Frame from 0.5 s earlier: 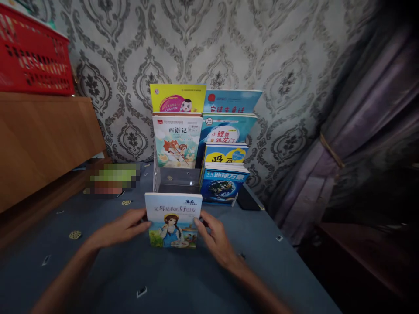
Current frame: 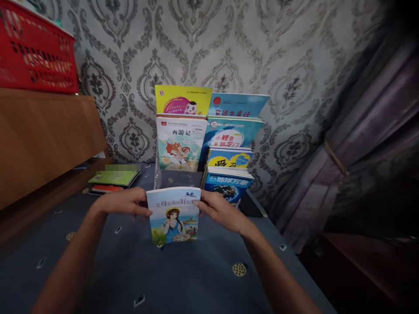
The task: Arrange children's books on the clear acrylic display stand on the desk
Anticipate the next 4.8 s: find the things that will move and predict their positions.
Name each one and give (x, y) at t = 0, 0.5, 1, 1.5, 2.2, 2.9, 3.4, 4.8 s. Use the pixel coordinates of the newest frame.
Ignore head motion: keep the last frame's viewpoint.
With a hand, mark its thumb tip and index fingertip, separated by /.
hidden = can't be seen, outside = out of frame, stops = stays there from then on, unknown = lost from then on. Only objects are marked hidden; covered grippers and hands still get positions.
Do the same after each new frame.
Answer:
light blue book with girl in yellow hat: (174, 217) (177, 189) (177, 157) (176, 163) stops
left hand: (153, 217)/(150, 223) (157, 182)/(155, 185) (156, 155)/(155, 155) (157, 160)/(157, 159) (159, 164)/(161, 164) (160, 158)/(160, 164) stops
right hand: (192, 201)/(186, 203) (196, 184)/(193, 189) (200, 161)/(192, 155) (196, 163)/(191, 165) (188, 169)/(192, 154) (187, 171)/(191, 158) (187, 173)/(189, 161) (189, 172)/(188, 164)

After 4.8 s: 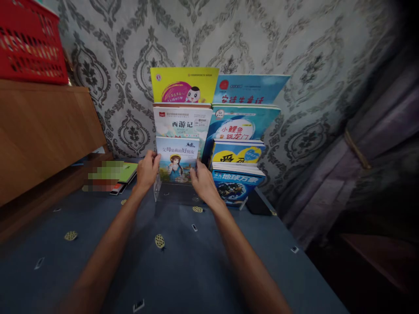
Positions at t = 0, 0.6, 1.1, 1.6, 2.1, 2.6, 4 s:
green book with boy playing guitar: (114, 172) (114, 172) (114, 172) (112, 172) (113, 176) (112, 185) (158, 258)
left hand: (159, 155)/(158, 158) (157, 158)/(158, 161) (154, 166)/(155, 166) (130, 180)/(123, 171) (122, 188)/(121, 179) (120, 198)/(121, 197) unknown
right hand: (192, 168)/(191, 159) (192, 166)/(192, 155) (192, 164)/(192, 151) (139, 249)/(136, 252) (141, 264)/(137, 265) (140, 264)/(136, 265) outside/(105, 299)

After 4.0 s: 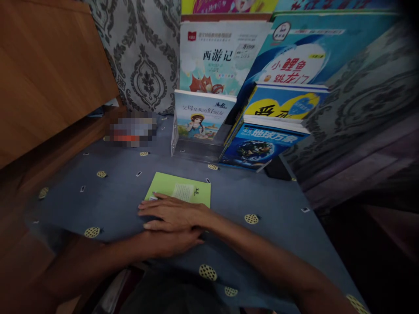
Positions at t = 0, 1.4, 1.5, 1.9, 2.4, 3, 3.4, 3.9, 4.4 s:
green book with boy playing guitar: (178, 197) (182, 201) (183, 202) (183, 202) (182, 190) (188, 172) (201, 163) (193, 167) (188, 202)
right hand: (144, 229)/(137, 217) (218, 161)/(201, 166) (216, 164)/(199, 169) (196, 182)/(187, 183) (200, 179)/(190, 184) (197, 186)/(189, 176) (209, 174)/(212, 162) (205, 178)/(203, 172) (207, 173)/(209, 163)

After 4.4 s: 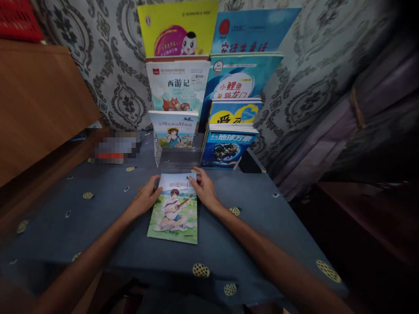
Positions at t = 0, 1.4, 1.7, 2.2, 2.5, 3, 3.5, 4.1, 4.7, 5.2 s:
green book with boy playing guitar: (175, 206) (175, 206) (164, 212) (165, 211) (166, 210) (168, 210) (169, 200) stops
right hand: (190, 178)/(190, 168) (197, 184)/(192, 178) (201, 182)/(195, 180) (202, 181)/(195, 181) (202, 180)/(196, 182) (192, 192)/(187, 191) (190, 187)/(183, 182) (183, 207)/(174, 197) (171, 193)/(171, 180) (173, 192)/(174, 179)

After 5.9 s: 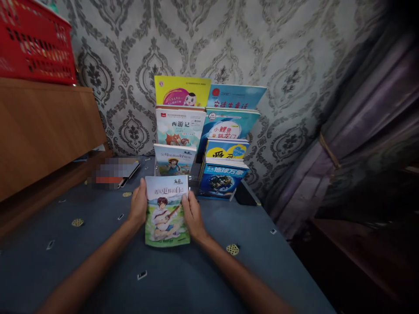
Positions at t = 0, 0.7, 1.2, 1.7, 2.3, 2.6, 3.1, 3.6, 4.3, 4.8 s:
green book with boy playing guitar: (167, 211) (170, 198) (170, 193) (173, 174) (174, 141) (174, 154) stops
left hand: (146, 176)/(151, 189) (158, 198)/(159, 194) (160, 192)/(160, 190) (162, 170)/(159, 171) (159, 142)/(159, 142) (159, 152)/(159, 153) (160, 155)/(159, 153) (161, 155)/(160, 151) stops
right hand: (183, 195)/(179, 200) (186, 194)/(187, 200) (185, 185)/(186, 191) (189, 167)/(190, 173) (190, 142)/(191, 145) (189, 152)/(188, 154) (187, 163)/(191, 151) stops

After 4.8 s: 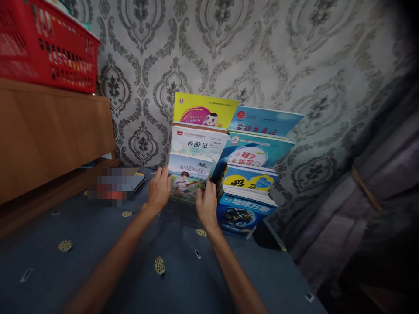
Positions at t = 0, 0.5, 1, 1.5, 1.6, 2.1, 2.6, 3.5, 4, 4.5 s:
left hand: (169, 175)/(170, 167) (169, 176)/(169, 167) (169, 175)/(169, 171) (169, 174)/(168, 174) (169, 175)/(167, 174) (169, 180)/(168, 175) (138, 196)/(130, 184) (126, 194)/(128, 191) unknown
right hand: (200, 189)/(202, 174) (200, 189)/(202, 176) (200, 188)/(202, 177) (203, 187)/(202, 176) (204, 186)/(203, 174) (207, 183)/(214, 166) (224, 186)/(226, 163) (225, 186)/(215, 174) (227, 186)/(215, 176) (233, 185)/(221, 177)

